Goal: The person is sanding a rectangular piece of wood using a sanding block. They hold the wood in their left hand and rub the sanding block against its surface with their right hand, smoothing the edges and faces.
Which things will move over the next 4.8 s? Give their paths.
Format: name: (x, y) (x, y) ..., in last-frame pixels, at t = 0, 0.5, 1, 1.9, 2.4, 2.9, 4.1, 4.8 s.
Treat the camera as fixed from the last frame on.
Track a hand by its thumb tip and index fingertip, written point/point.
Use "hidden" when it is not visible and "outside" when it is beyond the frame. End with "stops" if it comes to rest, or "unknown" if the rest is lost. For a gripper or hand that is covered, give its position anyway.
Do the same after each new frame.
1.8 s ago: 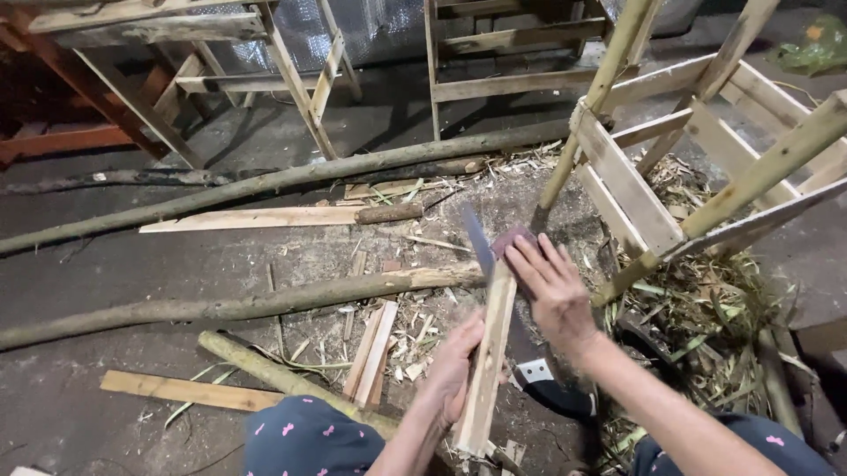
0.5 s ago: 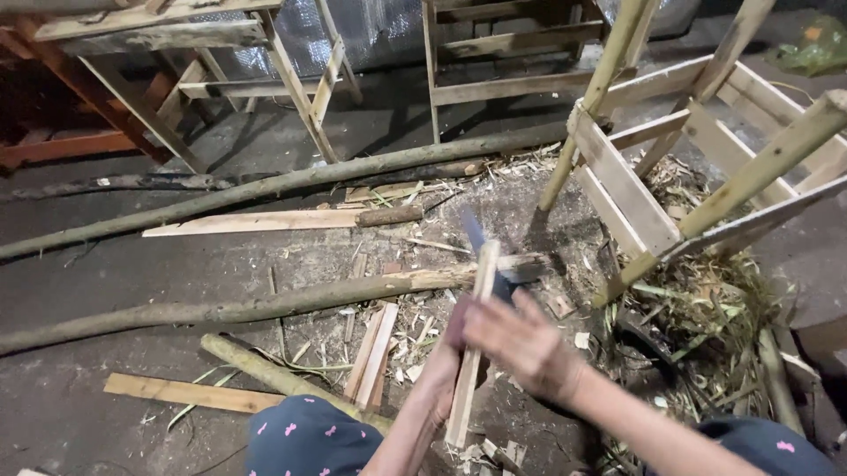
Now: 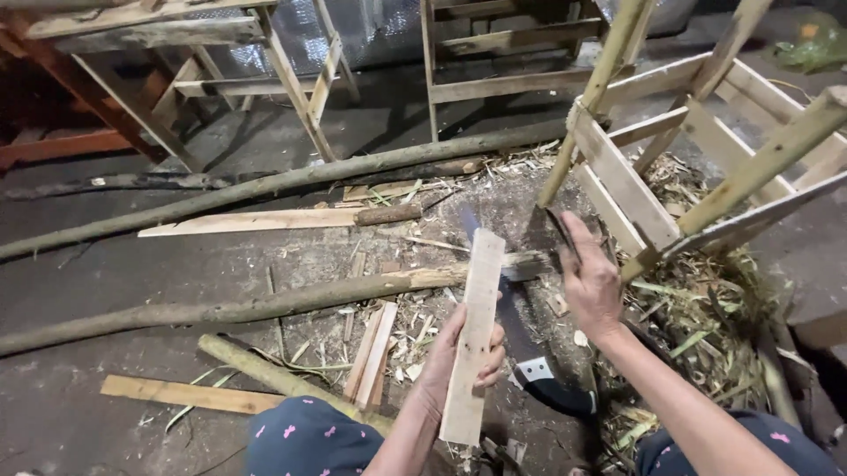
short pale rectangular wood slat: (474, 336) (478, 361) (487, 346) (482, 369) (459, 349) (471, 323) (437, 356) (413, 360)
maroon sanding block: (562, 235) (514, 253) (564, 230) (475, 285) (459, 308) (496, 276) (478, 295) (464, 301)
left hand: (464, 303)/(501, 293) (461, 309)/(504, 313) (479, 313)/(507, 293) (495, 339)/(496, 317) (478, 321)/(478, 307) (483, 318)/(489, 301) (483, 326)/(489, 294) (465, 304)/(477, 305)
right hand: (563, 249)/(567, 213) (523, 276)/(505, 261) (567, 242)/(565, 209) (494, 312)/(481, 292) (501, 310)/(467, 310) (520, 294)/(496, 275) (514, 326)/(485, 296) (488, 322)/(472, 297)

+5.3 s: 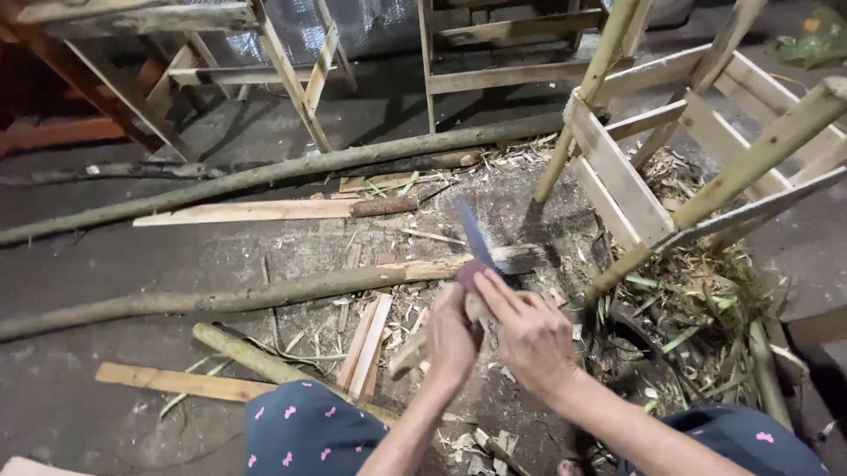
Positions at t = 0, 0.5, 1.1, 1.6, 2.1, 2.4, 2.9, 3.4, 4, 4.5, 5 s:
short pale rectangular wood slat: (423, 341) (410, 342) (410, 338) (431, 333) (414, 334) (414, 336) (439, 286) (463, 282) (517, 297) (491, 328) (470, 331)
maroon sanding block: (475, 278) (463, 288) (466, 282) (480, 266) (464, 291) (459, 291) (538, 251) (542, 248) (596, 204) (593, 209) (490, 251)
left hand: (473, 294)/(479, 300) (466, 292)/(468, 284) (467, 292)/(473, 295) (481, 303)/(484, 284) (475, 283)/(481, 278) (466, 276)/(474, 275) (466, 276)/(467, 267) (353, 266)/(385, 254) (445, 272)/(500, 262) (493, 317)/(507, 281) (474, 298)/(490, 285)
right hand: (504, 311)/(482, 278) (501, 316)/(475, 283) (491, 313)/(477, 277) (506, 302)/(487, 266) (495, 316)/(478, 285) (488, 313)/(476, 283) (545, 276)/(547, 254) (550, 263)/(531, 259) (605, 225)/(586, 206) (597, 239)/(592, 218) (506, 280)/(495, 258)

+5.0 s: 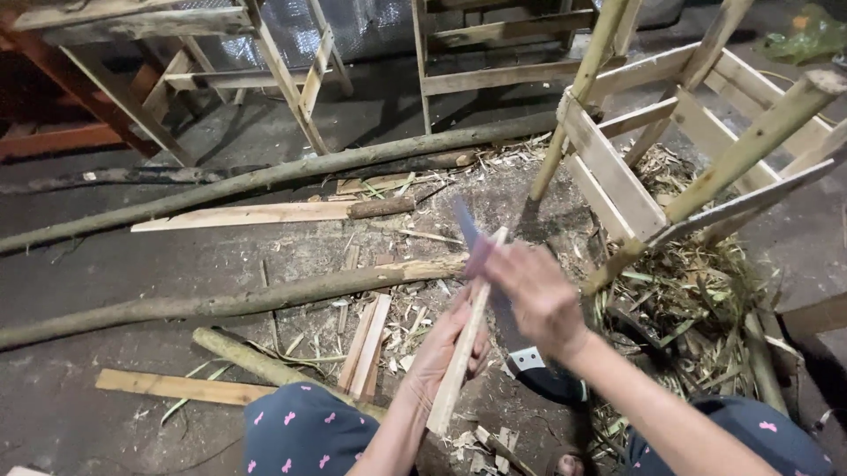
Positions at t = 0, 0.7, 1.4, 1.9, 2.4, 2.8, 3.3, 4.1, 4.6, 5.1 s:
short pale rectangular wood slat: (464, 337) (478, 343) (451, 316) (465, 338) (458, 320) (469, 337) (458, 312) (447, 313) (450, 317) (471, 346)
maroon sanding block: (482, 257) (521, 229) (441, 347) (484, 272) (450, 335) (487, 271) (435, 377) (433, 382) (431, 352) (499, 257)
left hand: (468, 304)/(483, 291) (482, 312)/(492, 283) (450, 288)/(467, 278) (464, 304)/(469, 280) (455, 295)/(471, 287) (481, 319)/(477, 287) (459, 282)/(467, 269) (443, 292)/(447, 267) (445, 295)/(452, 278) (474, 312)/(477, 288)
right hand: (499, 285)/(487, 264) (527, 260)/(517, 231) (463, 361)/(441, 332) (501, 299)/(477, 277) (469, 345)/(449, 318) (516, 298)/(494, 271) (468, 381)/(430, 362) (458, 392)/(439, 366) (455, 362)/(441, 347) (514, 279)/(491, 253)

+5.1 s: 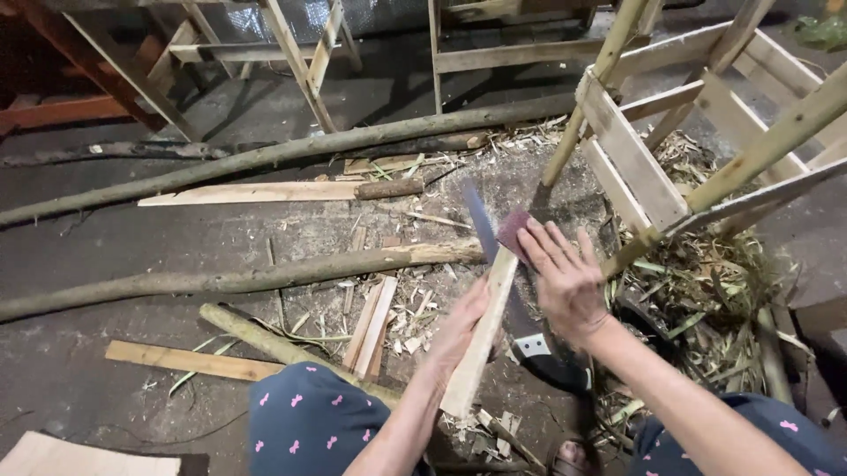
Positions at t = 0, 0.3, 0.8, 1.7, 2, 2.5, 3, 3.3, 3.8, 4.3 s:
short pale rectangular wood slat: (483, 324) (478, 308) (499, 318) (487, 341) stops
maroon sanding block: (517, 234) (472, 287) (574, 218) (509, 240) (503, 239) (509, 230) (519, 213) (517, 220) (526, 207) (513, 215)
left hand: (489, 290)/(492, 266) (493, 291)/(494, 272) (487, 284)/(503, 256) (490, 288)/(503, 266) (494, 290)/(497, 269) (499, 292)/(496, 268) (495, 288)/(498, 268) (497, 287)/(503, 263) (498, 285)/(504, 256) (498, 279)/(509, 256)
right hand: (531, 258)/(510, 230) (507, 297)/(480, 275) (581, 247)/(569, 209) (531, 275)/(515, 236) (528, 273)/(505, 244) (525, 265)/(518, 232) (524, 251)/(518, 222) (529, 259)/(519, 227) (535, 255)/(526, 214) (520, 250)/(520, 222)

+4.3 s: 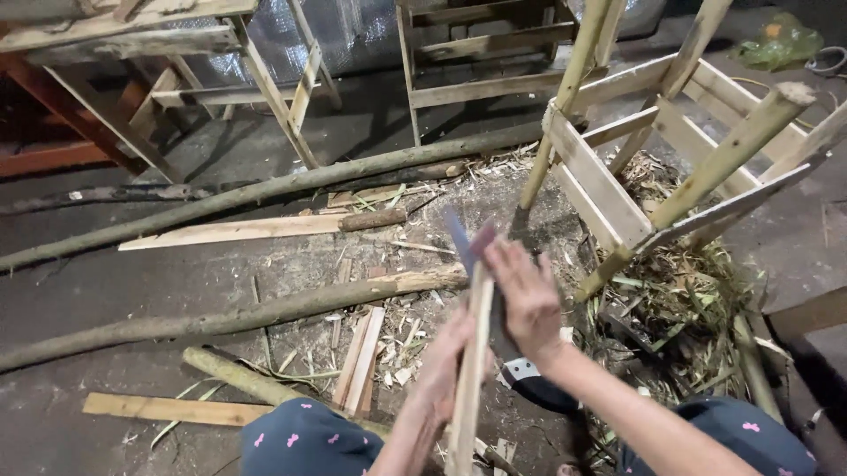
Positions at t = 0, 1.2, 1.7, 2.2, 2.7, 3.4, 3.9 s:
short pale rectangular wood slat: (470, 368) (442, 346) (450, 320) (454, 342) (458, 343) (458, 346) (447, 333)
maroon sanding block: (483, 246) (468, 229) (464, 241) (474, 225) (488, 226) stops
left hand: (473, 308)/(483, 285) (452, 283)/(471, 275) (448, 272)/(468, 261) (448, 281)/(474, 274) (462, 287)/(471, 267) (460, 293)/(470, 277) (447, 282)/(447, 259)
right hand: (492, 279)/(489, 252) (474, 251)/(475, 226) (469, 258)/(470, 233) (469, 248)/(470, 222) (484, 252)/(492, 222) (484, 250)/(486, 223) (498, 249)/(500, 215)

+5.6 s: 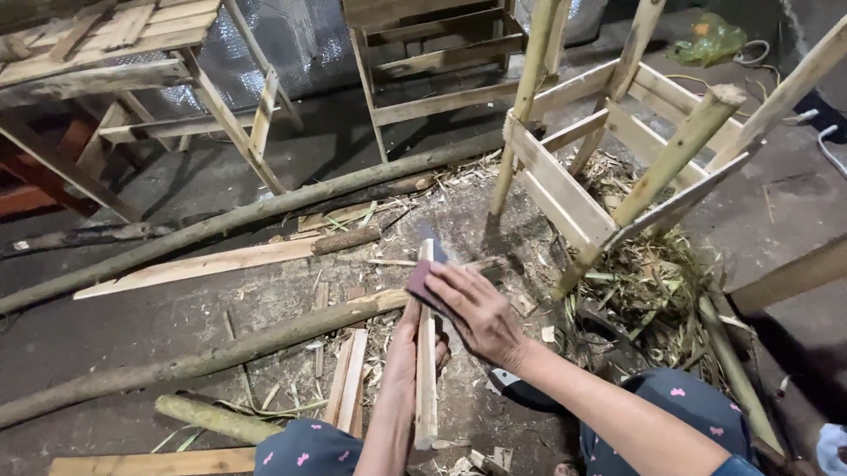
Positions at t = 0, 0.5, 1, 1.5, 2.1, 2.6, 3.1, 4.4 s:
short pale rectangular wood slat: (426, 346) (415, 348) (428, 338) (418, 327) (408, 308) (414, 311) (407, 324) (394, 320)
maroon sanding block: (429, 284) (413, 319) (446, 270) (426, 310) (474, 280) (470, 284) (464, 287) (457, 291)
left hand: (411, 299)/(435, 298) (403, 303)/(425, 306) (414, 295)/(415, 276) (400, 296)/(393, 287) (389, 303)/(368, 277) (385, 299)/(379, 277) (380, 292)/(400, 283) (372, 292)/(393, 289)
right hand: (438, 305)/(431, 275) (425, 345)/(414, 328) (462, 295)/(446, 265) (448, 333)/(429, 303) (479, 299)/(466, 272) (475, 301)/(464, 275) (468, 308)/(457, 279) (466, 304)/(445, 270)

